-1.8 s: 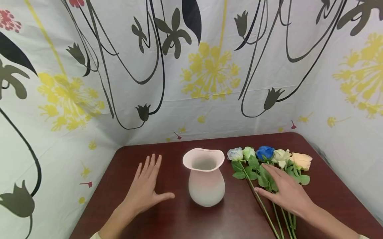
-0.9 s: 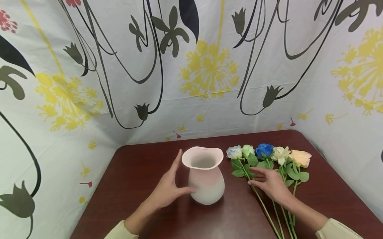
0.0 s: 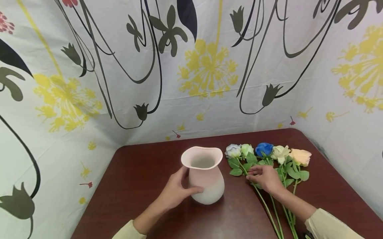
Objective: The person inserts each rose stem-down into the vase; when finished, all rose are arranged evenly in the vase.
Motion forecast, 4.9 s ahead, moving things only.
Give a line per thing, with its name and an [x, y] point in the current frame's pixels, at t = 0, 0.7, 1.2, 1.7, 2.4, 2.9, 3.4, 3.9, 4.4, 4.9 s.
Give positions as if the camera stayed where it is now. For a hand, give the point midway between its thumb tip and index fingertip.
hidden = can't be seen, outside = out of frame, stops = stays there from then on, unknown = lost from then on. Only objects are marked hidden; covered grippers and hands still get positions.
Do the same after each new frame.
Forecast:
pale blue-white rose: [233, 151] [230, 149] [232, 138] [240, 122] [265, 99] [300, 74] [335, 55] [344, 28] [268, 49] [232, 66]
right hand: [251, 174] [251, 172] [252, 166] [256, 154] [265, 139] [281, 122] [288, 106] [280, 92] [248, 105] [228, 117]

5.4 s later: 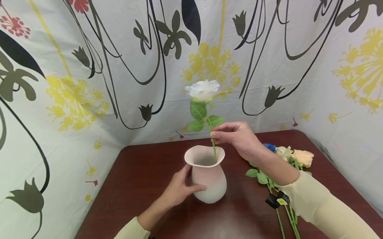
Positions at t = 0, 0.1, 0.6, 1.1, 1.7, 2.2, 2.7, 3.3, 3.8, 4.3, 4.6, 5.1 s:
pale blue-white rose: [203, 91] [197, 95] [176, 115] [177, 139] stops
right hand: [215, 133] [213, 135] [204, 148] [208, 145] [225, 132] [242, 130] [257, 142] [263, 160] [266, 166] [264, 170] [263, 171] [259, 175]

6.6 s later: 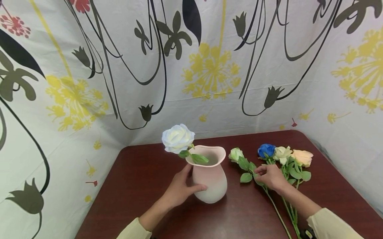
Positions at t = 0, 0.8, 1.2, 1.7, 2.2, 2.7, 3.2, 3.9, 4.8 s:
light green rose: [236, 155] [240, 138] [246, 125] [257, 107] [282, 74] [302, 47] [330, 21] [270, 50] [198, 106]
right hand: [258, 175] [260, 162] [260, 153] [262, 139] [272, 116] [276, 97] [278, 79] [247, 97] [211, 137]

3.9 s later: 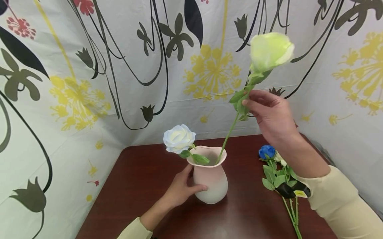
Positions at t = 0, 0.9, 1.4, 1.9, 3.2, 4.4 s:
light green rose: [271, 52] [199, 107] [189, 119] [187, 123] [189, 127] [189, 127]
right hand: [248, 97] [212, 138] [207, 140] [202, 145] [222, 136] [275, 150]

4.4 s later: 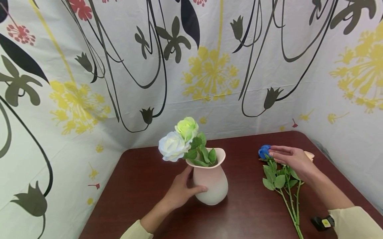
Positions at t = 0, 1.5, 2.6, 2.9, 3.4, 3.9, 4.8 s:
deep blue rose: [264, 152] [264, 152] [256, 152] [259, 147] [260, 135] [264, 119] [301, 65]
right hand: [274, 150] [278, 174] [275, 174] [274, 171] [273, 163] [271, 149] [281, 110]

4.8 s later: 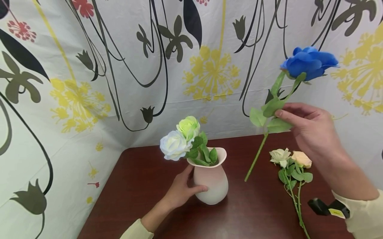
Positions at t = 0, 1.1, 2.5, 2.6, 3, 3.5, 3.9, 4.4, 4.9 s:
deep blue rose: [309, 64] [300, 56] [192, 145] [193, 150] [196, 148] [191, 153] [191, 154] [188, 154] [180, 157]
right hand: [283, 110] [260, 103] [208, 162] [207, 163] [210, 159] [204, 163] [204, 163] [205, 162] [200, 163]

